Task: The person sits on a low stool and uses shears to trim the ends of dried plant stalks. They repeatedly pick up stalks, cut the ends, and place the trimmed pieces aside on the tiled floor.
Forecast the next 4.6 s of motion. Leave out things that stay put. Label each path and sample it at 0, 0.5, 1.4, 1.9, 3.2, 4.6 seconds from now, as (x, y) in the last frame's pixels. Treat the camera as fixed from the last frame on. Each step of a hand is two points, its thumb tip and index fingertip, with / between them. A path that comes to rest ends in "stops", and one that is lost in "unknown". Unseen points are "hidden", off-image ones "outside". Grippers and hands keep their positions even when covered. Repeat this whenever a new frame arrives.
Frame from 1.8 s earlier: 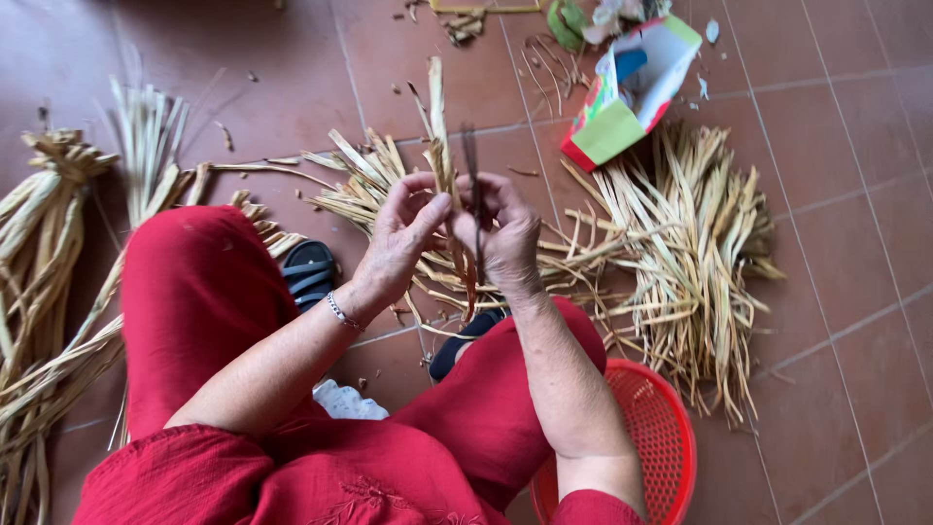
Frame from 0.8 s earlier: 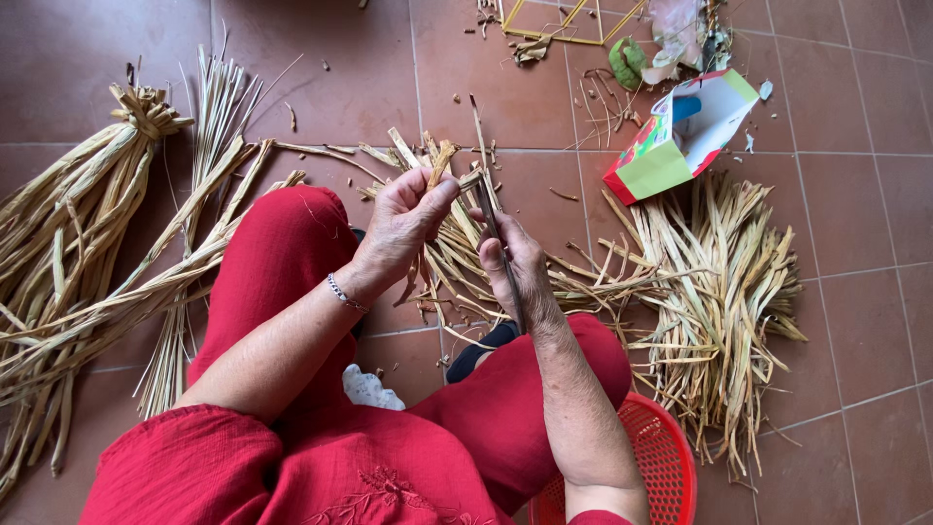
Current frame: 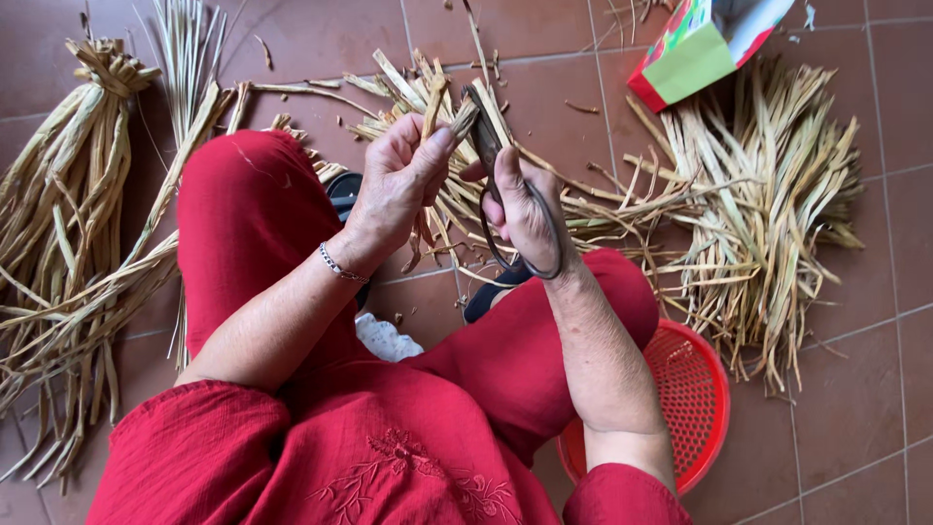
dark metal shears: (503, 182) (654, 179) (718, 241) (750, 213) (678, 168) (670, 152)
bunch of dried stalks: (434, 139) (379, 305) hidden hidden hidden hidden
bunch of dried stalks: hidden hidden (455, 190) (502, 128) (587, 99) (580, 125)
left hand: (439, 134)/(446, 139) (396, 294)/(408, 249) (404, 133)/(397, 144) (468, 82)/(469, 83) (613, 100)/(604, 106) (623, 118)/(616, 136)
right hand: (511, 156)/(474, 186) (657, 148)/(624, 163) (685, 231)/(689, 218) (723, 191)/(723, 186) (683, 142)/(642, 137) (694, 139)/(624, 148)

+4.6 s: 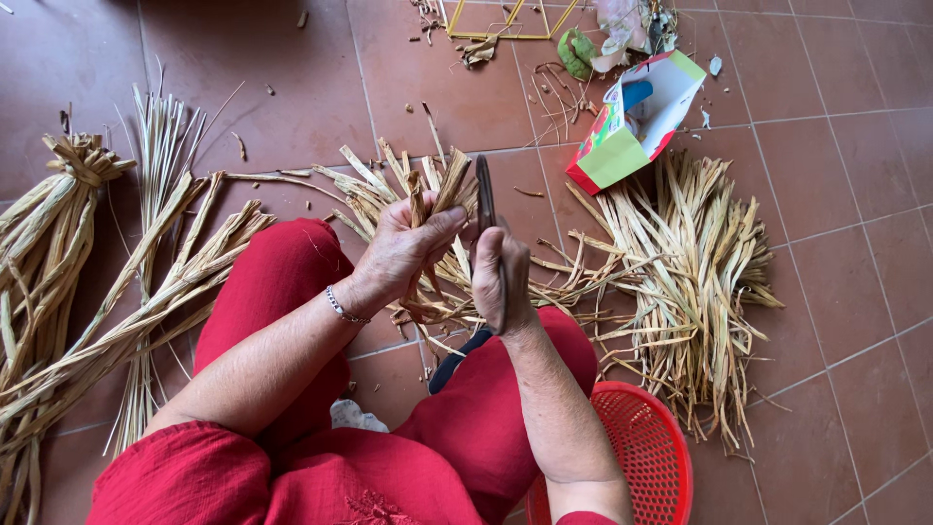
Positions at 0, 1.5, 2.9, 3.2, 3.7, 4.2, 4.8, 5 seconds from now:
dark metal shears: (491, 233) (498, 237) (473, 252) (487, 234) (468, 240) (464, 248) (483, 233) (500, 231)
bunch of dried stalks: (433, 216) (421, 220) (416, 231) (425, 238) (424, 240) (420, 245) (437, 254) (450, 249)
left hand: (460, 212)/(458, 223) (438, 196)/(445, 211) (439, 205)/(439, 229) (452, 222)/(451, 240) (424, 205)/(445, 184) (404, 180)/(452, 201) (425, 211)/(459, 223) (454, 235)/(451, 226)
right hand: (494, 225)/(471, 230) (485, 219)/(474, 224) (468, 233)/(455, 248) (480, 214)/(468, 226) (437, 239)/(447, 226) (431, 245)/(432, 226) (451, 233)/(452, 219) (464, 221)/(467, 221)

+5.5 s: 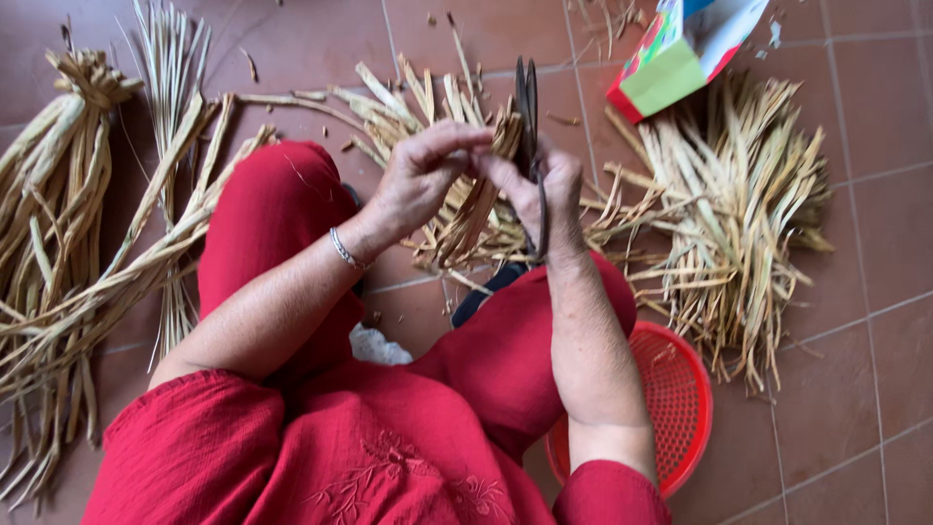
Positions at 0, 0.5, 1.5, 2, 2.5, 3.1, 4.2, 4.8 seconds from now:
dark metal shears: (532, 160) (651, 199) (462, 315) (492, 321) (581, 247) (581, 258) (636, 275) (669, 298)
bunch of dried stalks: (481, 190) (553, 185) (386, 132) (449, 123) (522, 181) (524, 207) (499, 226) (503, 229)
left hand: (470, 156)/(492, 135) (446, 163)/(532, 186) outside (478, 100)/(471, 81) (530, 191)/(535, 156) (529, 209)/(535, 193) (502, 230)/(505, 235) (523, 224)/(510, 242)
right hand: (490, 157)/(495, 142) (591, 195)/(593, 181) (460, 325)/(465, 316) (472, 348)/(484, 301) (545, 261)/(589, 210) (550, 259)/(592, 224) (656, 278)/(616, 233) (703, 295)/(647, 268)

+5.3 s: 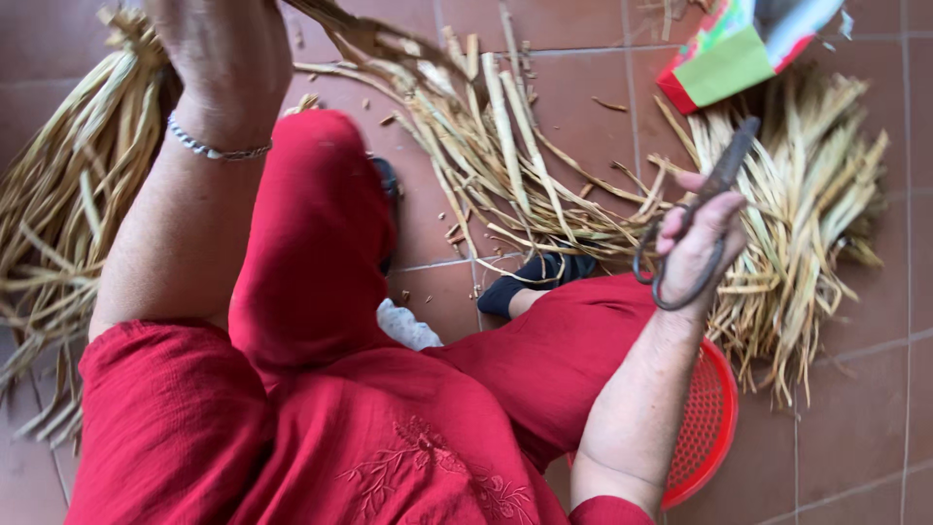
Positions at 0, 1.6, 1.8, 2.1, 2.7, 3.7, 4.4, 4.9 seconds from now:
dark metal shears: (703, 207) (740, 215) (734, 234) (740, 270) (725, 270) (700, 174) (640, 179) (629, 178)
bunch of dried stalks: hidden hidden hidden hidden (476, 170) (602, 183) (573, 136) (576, 153)
right hand: (745, 200)/(682, 183) (744, 197)/(714, 197) (725, 218)/(708, 215) (720, 257)/(714, 249) (699, 254)/(702, 236) (668, 152)/(675, 157) (630, 150)/(631, 119) (631, 152)/(607, 149)

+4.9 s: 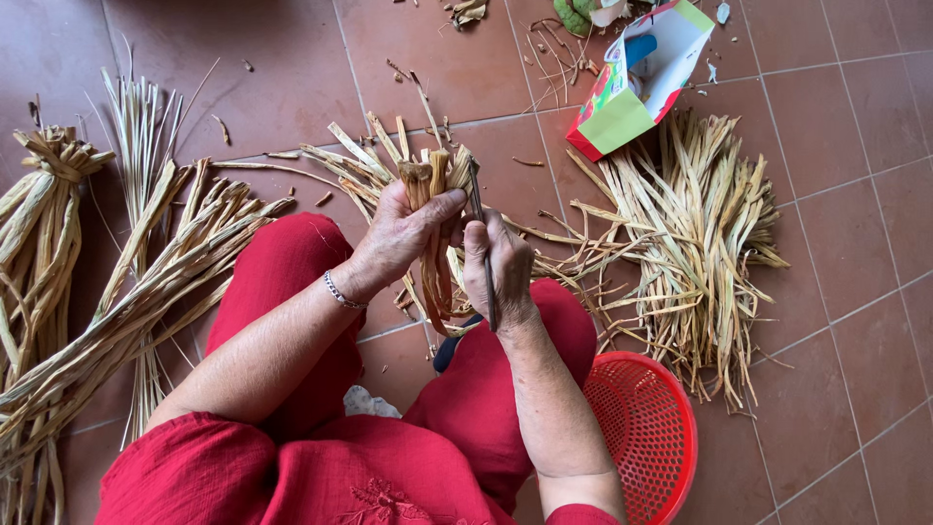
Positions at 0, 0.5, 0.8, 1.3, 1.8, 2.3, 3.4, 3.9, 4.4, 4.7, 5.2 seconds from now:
dark metal shears: (483, 241) (478, 242) (474, 242) (469, 244) (471, 240) (486, 224) (512, 222) (515, 226) (480, 243) stops
bunch of dried stalks: (434, 226) (424, 228) (421, 229) (414, 224) (420, 228) (422, 237) (439, 233) (432, 233) (415, 220) stops
left hand: (456, 193)/(461, 199) (445, 190)/(448, 188) (441, 184)/(450, 199) (437, 180)/(443, 187) (445, 190)/(446, 205) (451, 200)/(455, 215) (456, 224)/(465, 216) (457, 225)/(459, 212) (438, 186)/(441, 185) (442, 194)/(445, 199) (450, 205)/(447, 208)
right hand: (472, 222)/(465, 217) (470, 222)/(456, 213) (461, 224)/(453, 203) (460, 225)/(455, 226) (466, 222)/(448, 210) (491, 210)/(458, 215) (480, 215)/(476, 208) (477, 215)/(484, 217) (459, 230)/(457, 202) (463, 227)/(451, 208) (469, 229)/(458, 220)

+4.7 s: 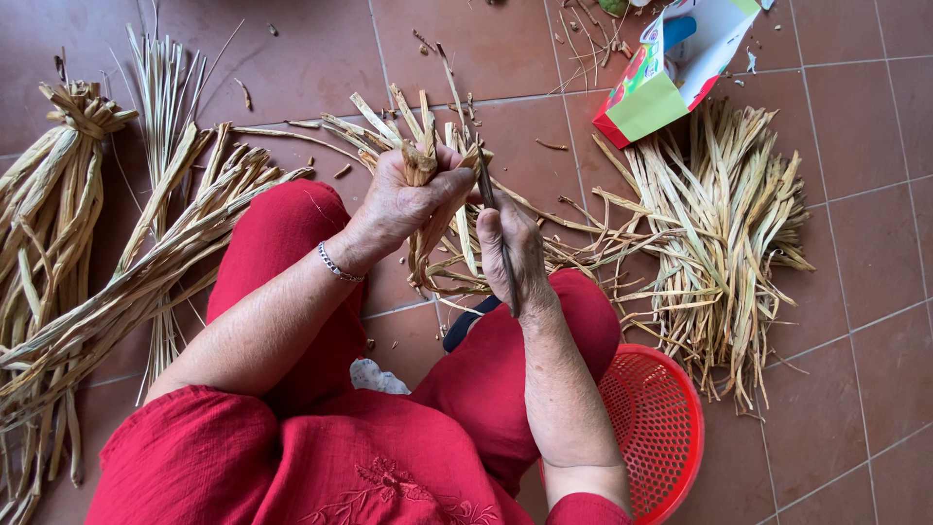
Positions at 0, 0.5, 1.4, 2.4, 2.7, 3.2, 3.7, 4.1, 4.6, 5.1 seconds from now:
dark metal shears: (497, 230) (498, 228) (537, 211) (495, 225) (497, 226) (517, 211) (503, 211) (521, 207) (525, 209) (512, 196)
bunch of dried stalks: (433, 201) (436, 203) (456, 216) (434, 195) (442, 199) (453, 203) (448, 220) (462, 223) (461, 210) (449, 219)
left hand: (465, 173)/(468, 179) (473, 185)/(469, 188) (482, 201)/(488, 189) (462, 162)/(461, 177) (471, 183)/(471, 195) (474, 197)/(479, 158) (463, 170)/(486, 147) (483, 207)/(504, 177) (468, 181)/(480, 172) (452, 163)/(486, 153)
right hand: (485, 209)/(473, 189) (492, 211)/(480, 201) (502, 201)/(505, 206) (488, 208)/(477, 210) (493, 210)/(479, 200) (487, 195)/(490, 192) (471, 200)/(475, 182) (493, 192)/(489, 186) (487, 191)/(496, 184) (470, 186)/(474, 169)

